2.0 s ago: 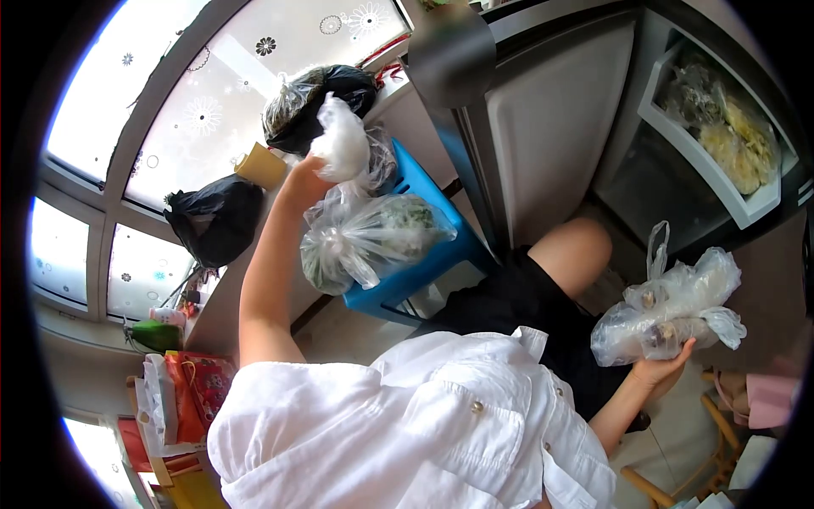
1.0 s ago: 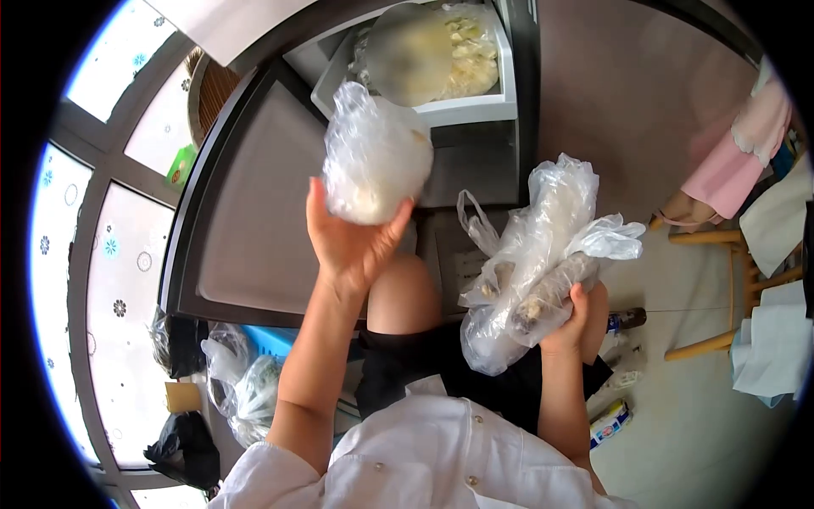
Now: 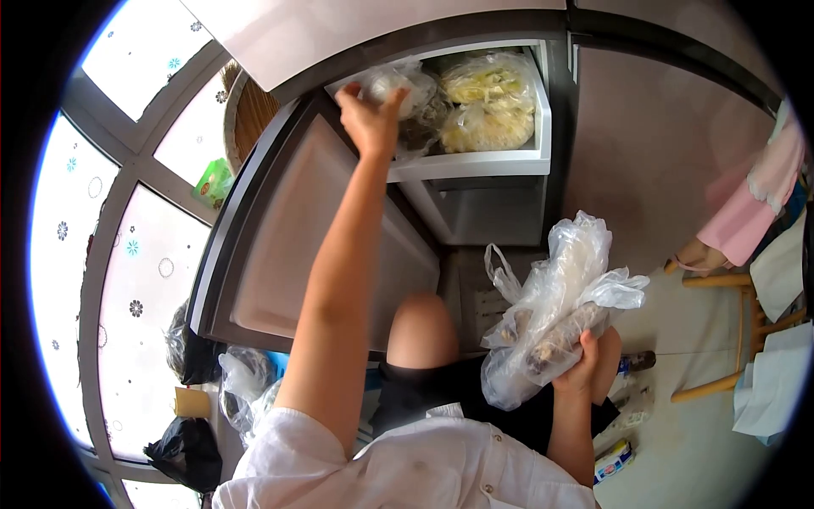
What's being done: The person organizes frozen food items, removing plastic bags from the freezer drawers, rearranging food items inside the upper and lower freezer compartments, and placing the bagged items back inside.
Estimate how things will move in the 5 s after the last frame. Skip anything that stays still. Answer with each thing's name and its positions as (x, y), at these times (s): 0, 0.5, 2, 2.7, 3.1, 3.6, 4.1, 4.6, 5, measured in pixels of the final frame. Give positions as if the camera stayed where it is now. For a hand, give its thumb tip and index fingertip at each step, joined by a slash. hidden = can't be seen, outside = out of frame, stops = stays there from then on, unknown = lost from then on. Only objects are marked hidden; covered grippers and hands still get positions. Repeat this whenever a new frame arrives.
round bag of white food: (394, 89) hidden (408, 68) stops
small bag of brown food: (513, 321) (511, 322) (523, 307) (518, 322) (522, 321) (519, 330) (503, 335) (514, 333) (532, 324)
long bag of pale food: (553, 299) (552, 299) (555, 296) (561, 297) (562, 297) (559, 309) (550, 312) (560, 310) (572, 305)
wrapped roll of brownish food: (567, 337) (568, 337) (569, 337) (585, 330) (591, 317) (585, 323) (578, 329) (584, 331) (592, 339)
left hand: (405, 92)/(358, 86) (411, 98)/(381, 77) (448, 124)/(406, 95) (444, 108)/(389, 75) (448, 131)/(382, 100) (472, 237)/(419, 195) (487, 230)/(445, 181) (502, 193)/(472, 142) (537, 263)/(523, 231)
right hand: (588, 333)/(568, 306) (588, 334)/(568, 306) (587, 337)/(566, 309) (595, 334)/(597, 321) (591, 330)/(605, 306) (599, 324)/(583, 303) (594, 331)/(575, 309) (603, 333)/(583, 307) (615, 335)/(590, 309)

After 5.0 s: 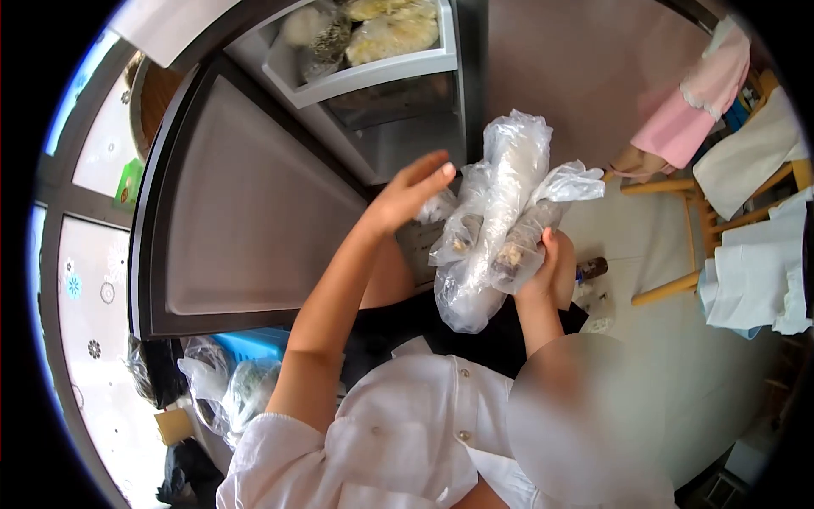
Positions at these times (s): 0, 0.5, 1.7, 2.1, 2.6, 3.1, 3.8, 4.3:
small bag of brown food: (460, 229) (444, 212) (336, 12) (330, 12) outside stops
long bag of pale food: (499, 210) (498, 215) (503, 190) (498, 194) (497, 194) (490, 195) (493, 200) (476, 196)
wrapped roll of brownish food: (528, 239) (531, 249) (534, 246) (530, 255) (525, 255) (522, 253) (513, 236) (508, 244)
left hand: (451, 170)/(435, 149) (443, 229)/(438, 201) (341, 13)/(340, 8) (340, 10)/(328, 8) (387, 9)/outside (384, 1)/outside (423, 64)/(402, 35) (478, 293)/(467, 241)
right hand: (549, 230)/(518, 211) (556, 234)/(501, 203) (561, 238)/(478, 202) (554, 243)/(477, 212) (550, 239)/(475, 214) (548, 238)/(474, 217) (539, 224)/(498, 207) (534, 236)/(506, 224)

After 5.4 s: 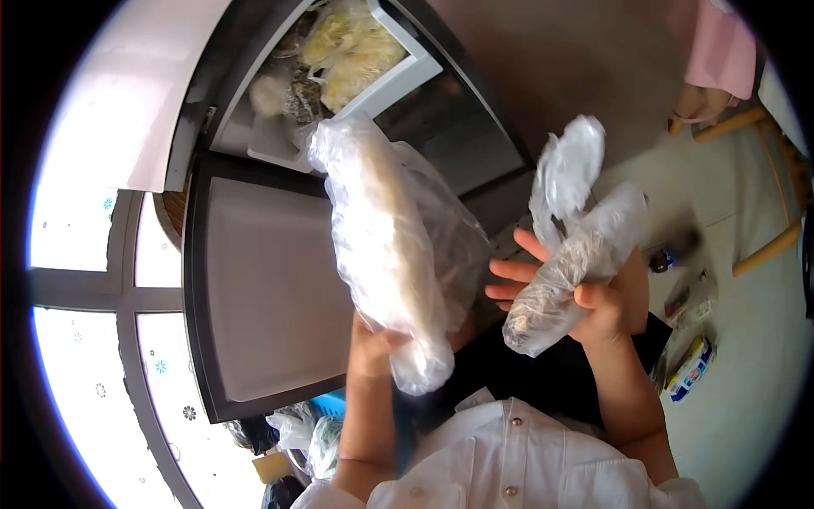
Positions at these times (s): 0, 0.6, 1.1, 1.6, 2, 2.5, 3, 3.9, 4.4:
long bag of pale food: (388, 248) (322, 109) (325, 68) (349, 55) (392, 187) (296, 139) (291, 111) (300, 67) (291, 50)
wrapped roll of brownish food: (572, 271) (570, 271) (567, 272) (556, 273) (530, 217) (356, 162) (299, 100) (308, 68) (320, 55)
left hand: (404, 335)/(401, 270) (313, 145)/(329, 119) (311, 61)/(330, 58) (340, 43)/(351, 42) (383, 259)/(405, 196) (328, 178)/(329, 136) (316, 142)/(285, 109) (287, 39)/(288, 18) (272, 43)/(279, 38)
right hand: (585, 292)/(516, 239) (586, 294)/(513, 248) (580, 296)/(507, 255) (568, 295)/(502, 250) (563, 205)/(494, 182) (347, 191)/(335, 164) (284, 126)/(290, 125) (292, 84)/(295, 74) (307, 66)/(304, 57)

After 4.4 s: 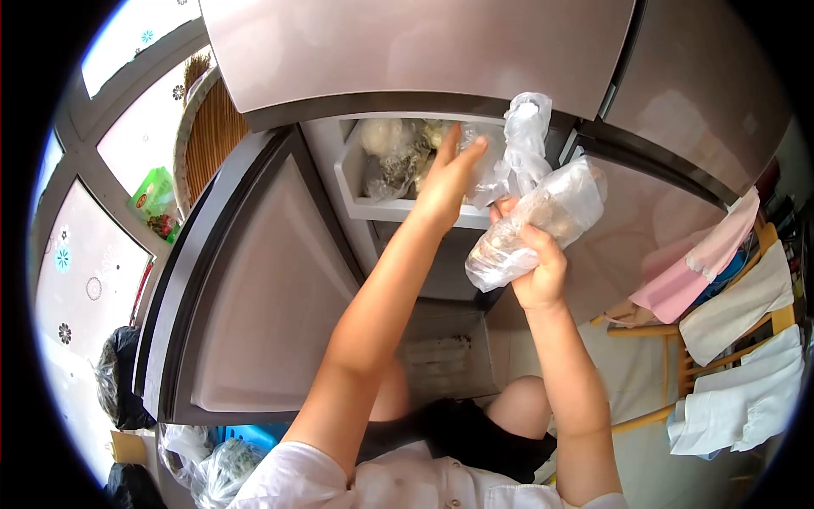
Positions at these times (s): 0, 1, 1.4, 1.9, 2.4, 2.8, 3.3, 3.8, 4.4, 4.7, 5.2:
long bag of pale food: (481, 159) (489, 143) (502, 142) (502, 135) (492, 135) (492, 135) (492, 135) (492, 135) (492, 135) (497, 139) (484, 132)
wrapped roll of brownish food: (534, 224) (519, 317) (523, 326) (521, 326) (527, 329) (516, 333) (513, 334) (518, 327) (513, 324) stops
white freezer tray drawer: (413, 193) (413, 193) (413, 193) (413, 193) (413, 193) (444, 173) (442, 171) (447, 169) (455, 176) (460, 181) (460, 181)
left hand: (482, 144)/(467, 127) (487, 154)/(499, 145) (499, 145)/(508, 138) (499, 145)/(516, 129) (472, 232)/(470, 200) (471, 211)/(461, 178) (470, 205)/(464, 176) (465, 197)/(452, 172) (472, 196)/(454, 166) (495, 152)/(508, 132) (463, 137)/(474, 129)
right hand: (528, 227)/(513, 202) (514, 331)/(498, 275) (518, 340)/(493, 296) (518, 339)/(489, 312) (528, 339)/(493, 307) (511, 347)/(484, 326) (508, 347)/(481, 328) (508, 342)/(485, 319) (507, 336)/(483, 319) (504, 329)/(481, 312) (507, 327)/(484, 311)

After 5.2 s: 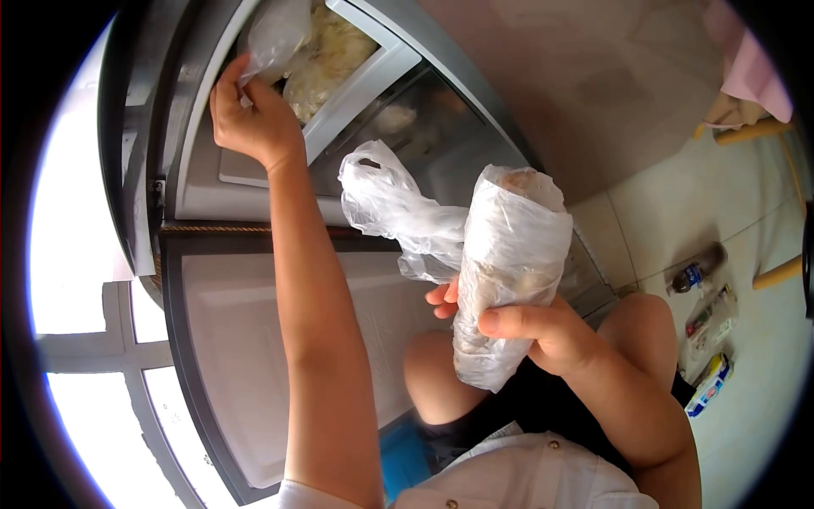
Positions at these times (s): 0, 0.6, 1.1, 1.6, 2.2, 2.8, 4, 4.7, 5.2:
wrapped roll of brownish food: (511, 274) (495, 284) (507, 291) (504, 285) (515, 273) (529, 265) (446, 272) (284, 182) (249, 101)
left hand: (257, 72)/(253, 53) (318, 7)/outside (246, 106)/(218, 107) (250, 30)/(231, 25) (251, 26)/(233, 23) (261, 23)/(244, 20) (438, 307)/(422, 271) (332, 214)/(274, 200) (255, 98)/(234, 103)
right hand: (487, 319)/(448, 288) (485, 325)/(447, 293) (481, 340)/(460, 314) (473, 337)/(458, 308) (487, 314)/(475, 283) (496, 308)/(488, 283) (443, 300)/(458, 258) (437, 335)/(456, 250) (445, 361)/(439, 300)

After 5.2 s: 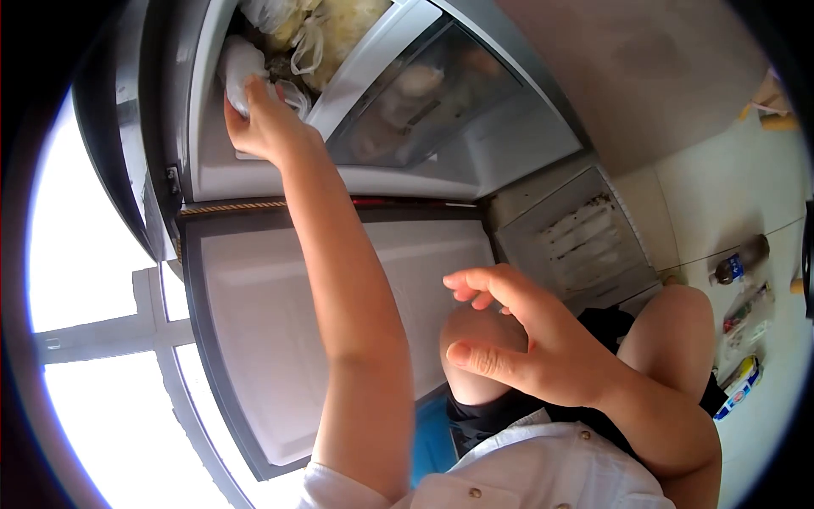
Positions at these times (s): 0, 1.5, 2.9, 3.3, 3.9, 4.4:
clear freezer drawer: (443, 108) (443, 108) (443, 108) (443, 108) (452, 126) (449, 153)
left hand: (253, 76)/(235, 83) (243, 16)/(235, 26) (262, 25)/(252, 27) (265, 58)/(253, 51) (455, 128)/(452, 133) (471, 175)/(468, 174)
right hand: (455, 359)/(456, 285) (459, 386)/(453, 317) (453, 326)/(453, 283) (457, 316)/(454, 282) (473, 281)/(467, 262) (463, 284)/(457, 265)

